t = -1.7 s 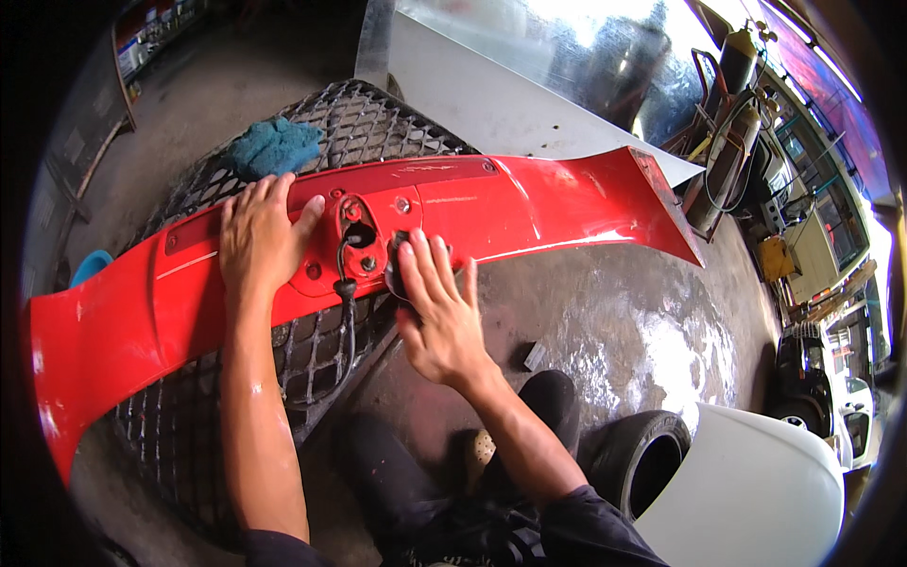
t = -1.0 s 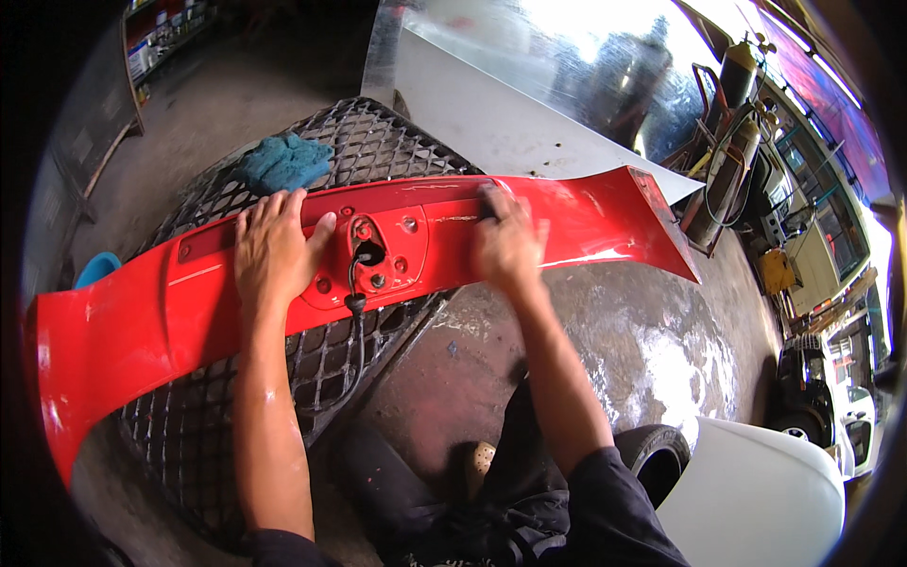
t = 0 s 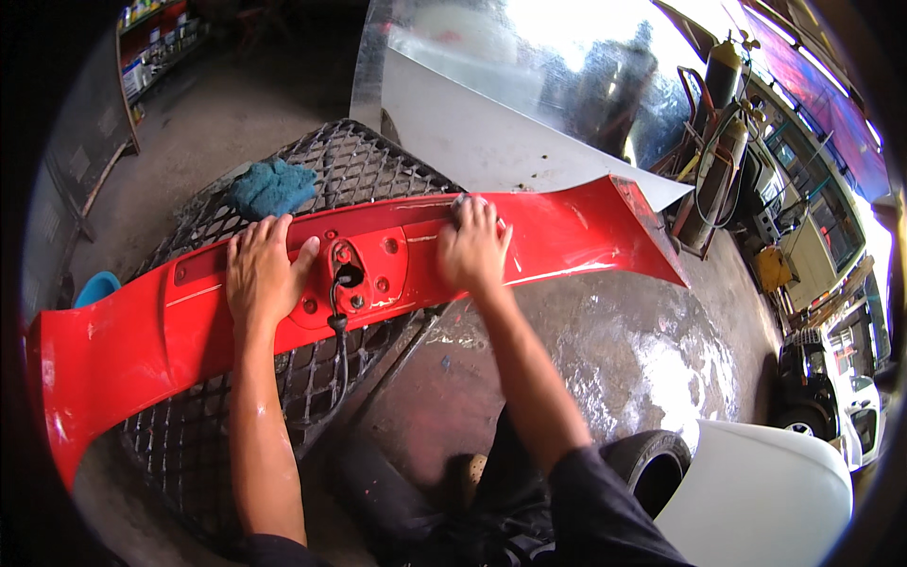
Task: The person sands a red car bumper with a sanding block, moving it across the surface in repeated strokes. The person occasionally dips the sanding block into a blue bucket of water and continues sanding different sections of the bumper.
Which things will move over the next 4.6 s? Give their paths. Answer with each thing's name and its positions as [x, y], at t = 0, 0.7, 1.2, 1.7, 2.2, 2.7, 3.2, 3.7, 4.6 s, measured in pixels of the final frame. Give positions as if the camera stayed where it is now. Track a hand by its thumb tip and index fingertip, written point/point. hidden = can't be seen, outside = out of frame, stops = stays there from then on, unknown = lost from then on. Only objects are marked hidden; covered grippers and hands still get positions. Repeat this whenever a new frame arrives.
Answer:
red car spoiler (bumper panel): [371, 265] [368, 286] [356, 295] [353, 292] [345, 291] [345, 287] [362, 280] stops
dark grey sandpaper pad: [468, 214] [497, 241] [480, 232] [499, 246] [512, 278] [492, 232] [417, 289] [338, 258] [350, 271]
left hand: [313, 240]/[282, 216] [308, 255]/[283, 228] [302, 259]/[277, 229] [298, 257]/[275, 230] [298, 258]/[276, 231] [304, 253]/[278, 228] [306, 268]/[301, 247] [320, 280]/[315, 245] [325, 281]/[312, 244]
right hand: [443, 246]/[465, 209] [491, 263]/[495, 224] [484, 267]/[484, 222] [494, 282]/[506, 237] [502, 289]/[508, 244] [472, 260]/[503, 229] [416, 310]/[434, 256] [333, 312]/[339, 256] [343, 339]/[358, 254]

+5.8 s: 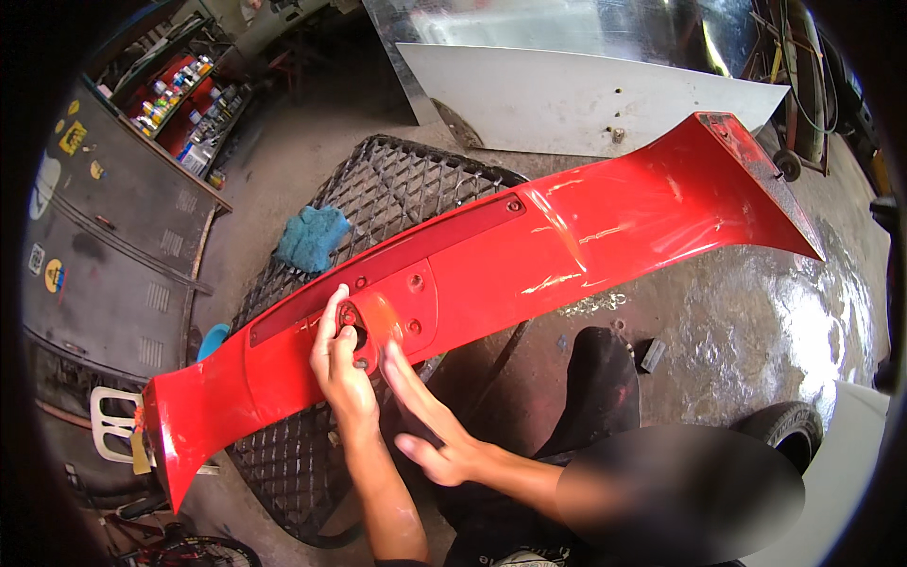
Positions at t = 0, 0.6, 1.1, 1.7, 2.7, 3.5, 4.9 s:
dark grey sandpaper pad: [385, 366] [392, 327] [371, 296] [358, 299] [377, 335] [365, 313] [377, 335]
left hand: [345, 329]/[343, 287] [352, 327]/[347, 286] [353, 325]/[351, 285] [348, 326]/[347, 286] [375, 334]/[351, 323] [338, 326]/[338, 287] [334, 323]/[334, 283]
right hand: [400, 430]/[382, 351] [368, 365]/[390, 298] [383, 355]/[389, 292] [358, 363]/[371, 291] [351, 397]/[387, 333] [365, 367]/[367, 292] [362, 382]/[371, 301]

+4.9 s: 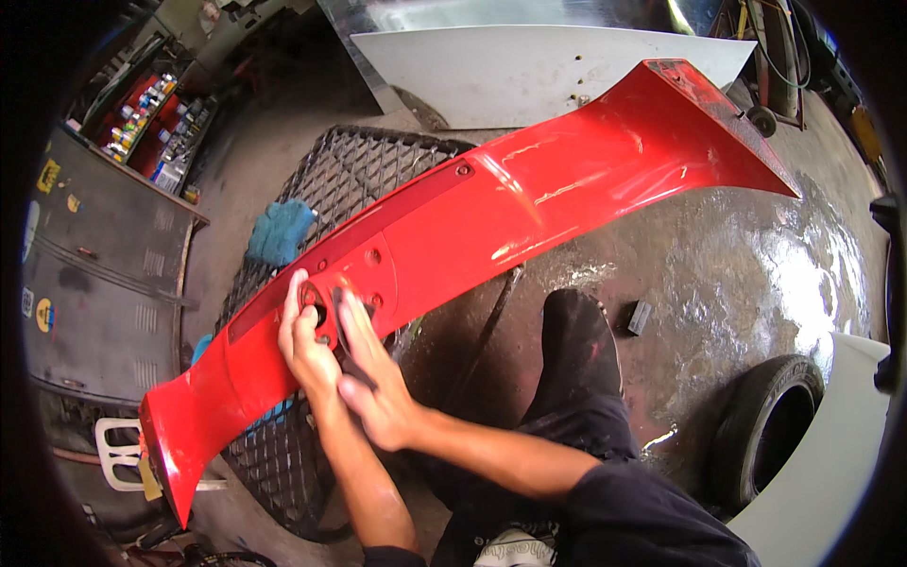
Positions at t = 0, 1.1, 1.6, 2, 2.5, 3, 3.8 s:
dark grey sandpaper pad: [342, 315] [331, 285] [317, 288] [311, 285] [302, 270] [295, 279] [307, 267]
left hand: [303, 311]/[302, 272] [315, 312]/[307, 273] [314, 310]/[289, 279] [312, 306]/[279, 286] [307, 306]/[269, 294] [304, 310]/[269, 295] [307, 306]/[309, 267]
right hand: [331, 363]/[333, 283] [334, 322]/[322, 271] [326, 310]/[307, 281] [320, 300]/[304, 276] [295, 261]/[300, 266] [301, 259]/[303, 274] [305, 312]/[317, 268]

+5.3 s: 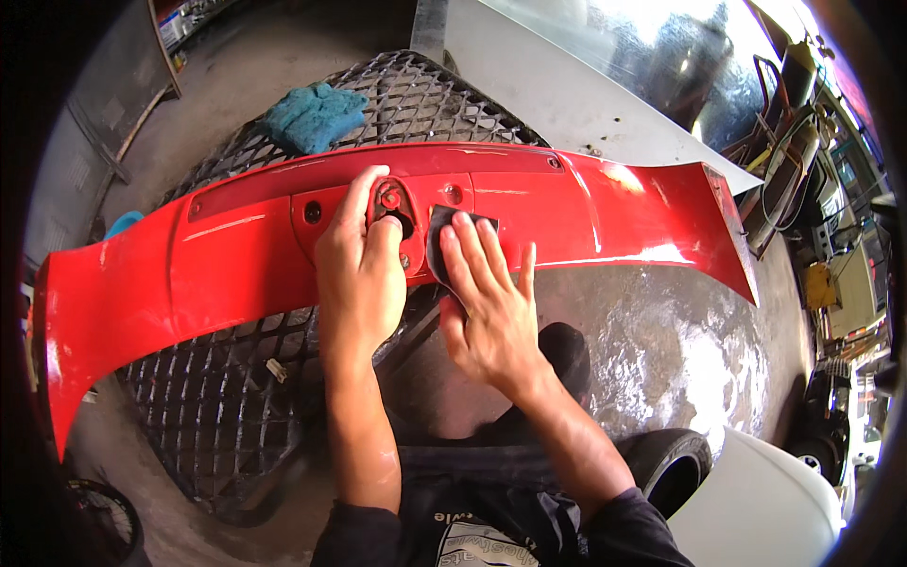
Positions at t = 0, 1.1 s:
dark grey sandpaper pad: [458, 244] [452, 175]
right hand: [443, 284]/[450, 209] [442, 254]/[456, 181]

